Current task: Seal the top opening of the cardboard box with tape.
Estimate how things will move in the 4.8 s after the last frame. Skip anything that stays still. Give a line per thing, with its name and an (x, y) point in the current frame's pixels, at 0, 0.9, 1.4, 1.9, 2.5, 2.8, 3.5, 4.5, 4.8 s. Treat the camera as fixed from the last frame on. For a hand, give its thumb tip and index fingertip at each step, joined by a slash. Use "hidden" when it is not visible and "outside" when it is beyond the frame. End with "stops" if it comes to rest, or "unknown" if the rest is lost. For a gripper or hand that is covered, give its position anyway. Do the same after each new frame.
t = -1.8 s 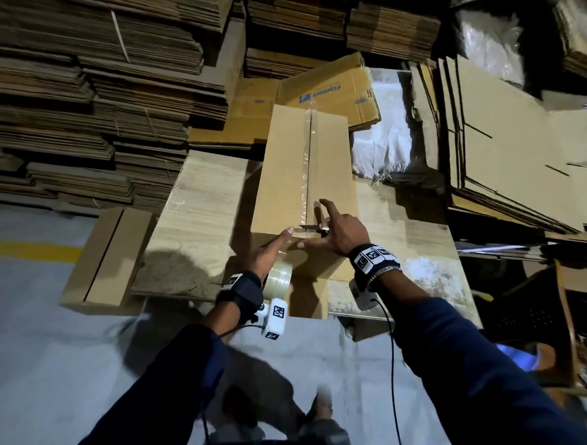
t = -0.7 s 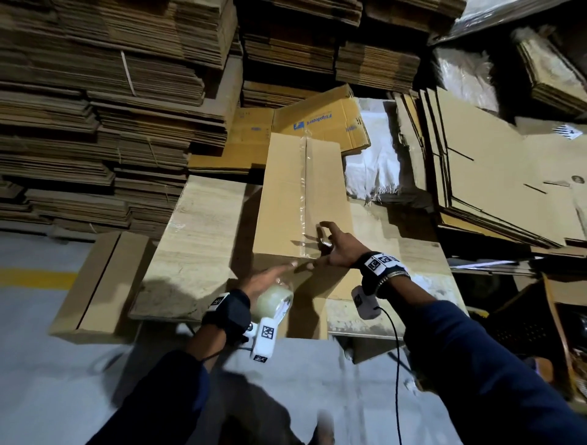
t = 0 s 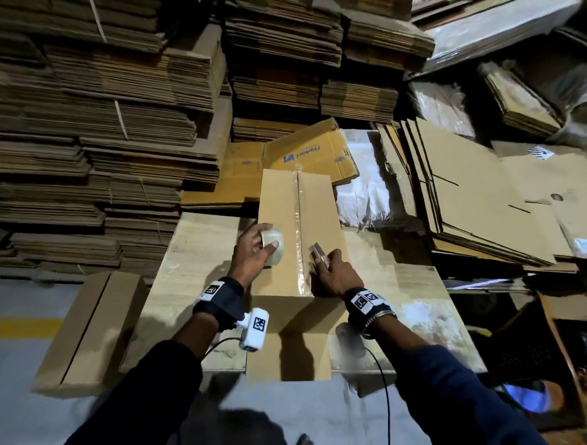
roll of clear tape: (271, 248) (280, 195) (280, 192) (277, 191) (288, 195) (290, 204) (248, 271) (235, 296) (234, 296)
small knife: (320, 256) (322, 228) (323, 215) stops
left hand: (276, 245)/(272, 228) (281, 186)/(278, 180) (281, 184)/(278, 179) (279, 180)/(278, 178) (296, 183)/(299, 178) (300, 183)/(296, 191) (270, 269)/(244, 270) (253, 284)/(233, 298) (253, 284)/(231, 298)
right hand: (317, 261)/(329, 263) (308, 190)/(313, 187) (294, 175)/(295, 176) (294, 170)/(291, 165) (294, 174)/(295, 180) (305, 193)/(304, 196) (352, 268)/(349, 276) (350, 300)/(343, 303) (348, 271)/(346, 270)

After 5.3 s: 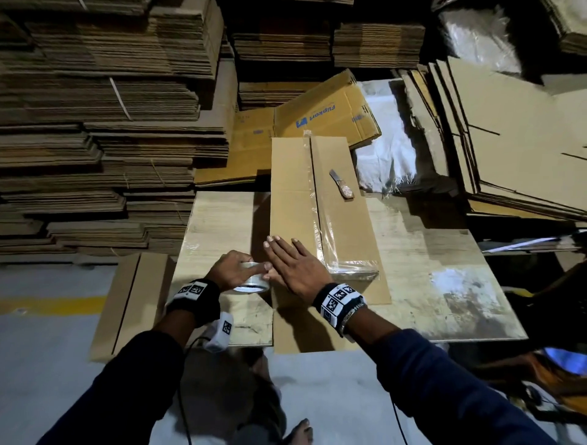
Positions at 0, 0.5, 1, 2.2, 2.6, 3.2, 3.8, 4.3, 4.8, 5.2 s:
roll of clear tape: (252, 278) (251, 278) (259, 282) (277, 302) (273, 303) (269, 306) (266, 302) (262, 293) (257, 300) (254, 304)
small knife: (341, 184) (341, 184) (341, 184) (347, 181) (347, 198) (311, 297) (300, 298) (304, 318) (318, 275) (316, 272)
left hand: (271, 264)/(244, 276) (270, 266)/(242, 274) (277, 267)/(252, 278) (291, 290)/(289, 284) (288, 288)/(292, 283) (287, 287)/(288, 288) (287, 288)/(288, 289) (280, 276)/(278, 278) (273, 279)/(274, 281) (269, 284)/(270, 285)
right hand: (270, 273)/(270, 243) (318, 274)/(308, 250) (361, 272)/(369, 238) (354, 195)/(358, 188) (353, 202)/(357, 198) (308, 309)/(310, 304) (300, 307)/(299, 298) (304, 324)/(309, 318) (299, 269)/(328, 259) (305, 285)/(327, 264)

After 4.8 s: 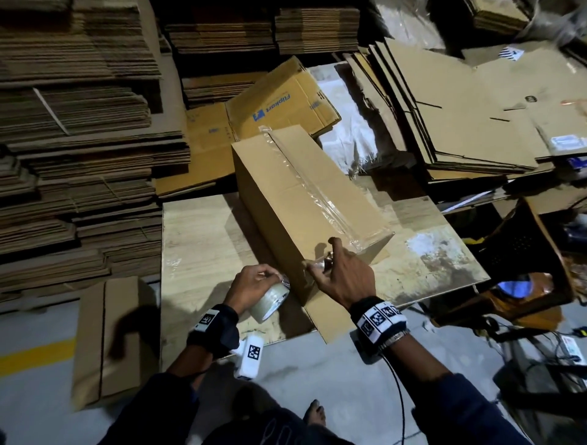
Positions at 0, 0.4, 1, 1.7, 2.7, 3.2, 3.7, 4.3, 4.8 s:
long brown cardboard box: (305, 209) (307, 208) (309, 211) (301, 217) (321, 241) (340, 246) stops
roll of clear tape: (270, 301) (267, 306) (280, 297) (263, 216) (293, 245) (274, 182) (257, 156) (219, 185) (235, 196)
small knife: (320, 264) (315, 262) (318, 259) (333, 178) (349, 198) hidden hidden (368, 210) (368, 210)
left hand: (281, 278)/(280, 279) (277, 284)/(277, 284) (283, 278)/(285, 277) (270, 207)/(259, 199) (309, 243)/(291, 228) (287, 183)/(277, 164) (269, 149)/(267, 147) (236, 170)/(224, 179) (244, 178)/(236, 192)
right hand: (307, 263)/(330, 248) (310, 276)/(327, 253) (316, 288)/(328, 254) (339, 192)/(341, 181) (348, 206)/(344, 189) (277, 161)/(277, 164) (281, 144)/(286, 151) (317, 127)/(321, 135) (318, 155)/(318, 154)

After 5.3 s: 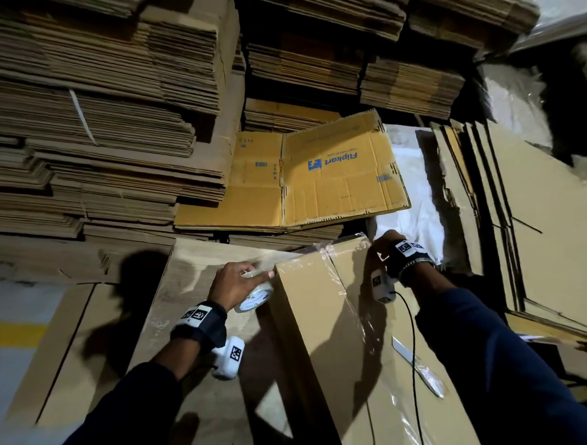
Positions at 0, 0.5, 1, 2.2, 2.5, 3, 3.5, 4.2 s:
long brown cardboard box: (362, 347) (358, 346) (366, 351) (362, 352) (361, 351) (362, 353) (377, 386) (377, 386)
roll of clear tape: (254, 291) (251, 293) (255, 292) (257, 294) (257, 295) (254, 298) (260, 300) (243, 297)
small knife: (419, 368) (419, 368) (419, 368) (419, 368) (416, 363) (411, 356) (406, 349) (322, 295)
left hand: (273, 273)/(259, 283) (264, 277)/(257, 281) (272, 271)/(260, 281) (274, 274)/(258, 277) (274, 275)/(261, 284) (264, 278)/(259, 279) (273, 279)/(259, 285) (261, 279)/(259, 276)
right hand: (373, 252)/(381, 252) (263, 284)/(268, 255) (331, 246)/(358, 229) (329, 237)/(340, 254) (300, 246)/(318, 270) (255, 272)/(266, 280) (395, 344)/(404, 341) (327, 312)/(318, 294)

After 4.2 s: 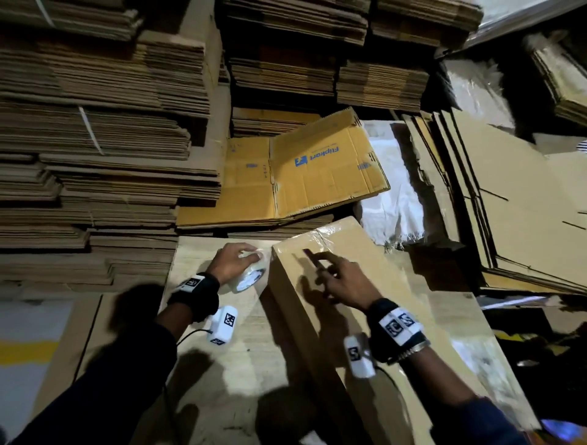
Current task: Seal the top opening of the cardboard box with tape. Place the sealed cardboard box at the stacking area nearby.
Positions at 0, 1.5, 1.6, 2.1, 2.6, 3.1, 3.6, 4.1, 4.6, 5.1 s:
long brown cardboard box: (367, 330) (357, 324) (358, 324) (362, 329) (374, 344) stops
roll of clear tape: (248, 273) (218, 267) (217, 270) (238, 270) (320, 247) outside (516, 371) (505, 379) (533, 403) hidden
small knife: (316, 262) (275, 260) (284, 247) (279, 255) (344, 257) (534, 331) (508, 387) (510, 394) hidden hidden
left hand: (262, 256)/(260, 253) (241, 252)/(238, 253) (241, 255)/(239, 255) (250, 252)/(249, 252) (323, 232)/(300, 237) (573, 313)/(560, 309) (507, 386)/(513, 391) (505, 408)/(510, 379) (490, 292)/(481, 276) (353, 289)/(285, 267)
right hand: (320, 271)/(312, 258) (267, 268)/(277, 257) (272, 243)/(288, 239) (274, 258)/(291, 235) (347, 260)/(355, 251) (536, 332)/(531, 340) (516, 390)/(517, 388) (516, 391)/(513, 394) (479, 295)/(479, 300) (367, 278)/(375, 265)

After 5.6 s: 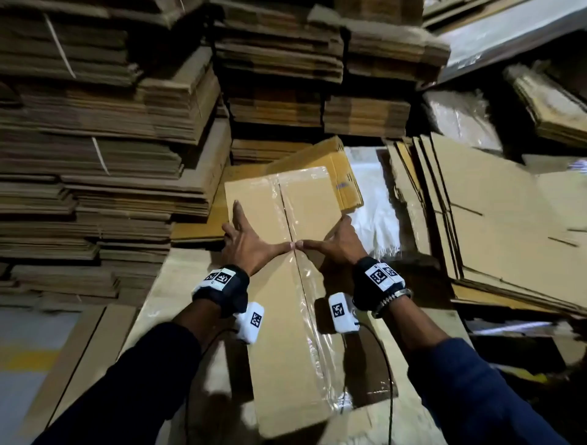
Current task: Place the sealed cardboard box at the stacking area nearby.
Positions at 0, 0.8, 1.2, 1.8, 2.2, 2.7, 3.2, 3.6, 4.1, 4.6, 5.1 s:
long brown cardboard box: (307, 294) (337, 261) (335, 265) (314, 267) (298, 283) (312, 313) (313, 308) (298, 315) (286, 303) (280, 292) (276, 281)
left hand: (297, 246)/(236, 201) (327, 269)/(232, 237) (339, 263)/(246, 244) (313, 288)/(248, 259) (277, 365)/(231, 335) (239, 383)/(248, 373) (303, 377)/(303, 324) (244, 366)/(242, 344) (245, 316)/(227, 300) (233, 260)/(217, 247) (234, 264)/(221, 235)
right hand: (297, 242)/(336, 218) (373, 263)/(404, 229) (366, 247)/(393, 242) (357, 246)/(371, 237) (334, 324)/(349, 287) (359, 378)/(375, 375) (388, 330)/(407, 322) (364, 323)/(357, 308) (346, 308)/(347, 304) (304, 246)/(306, 238) (269, 184)/(290, 187)

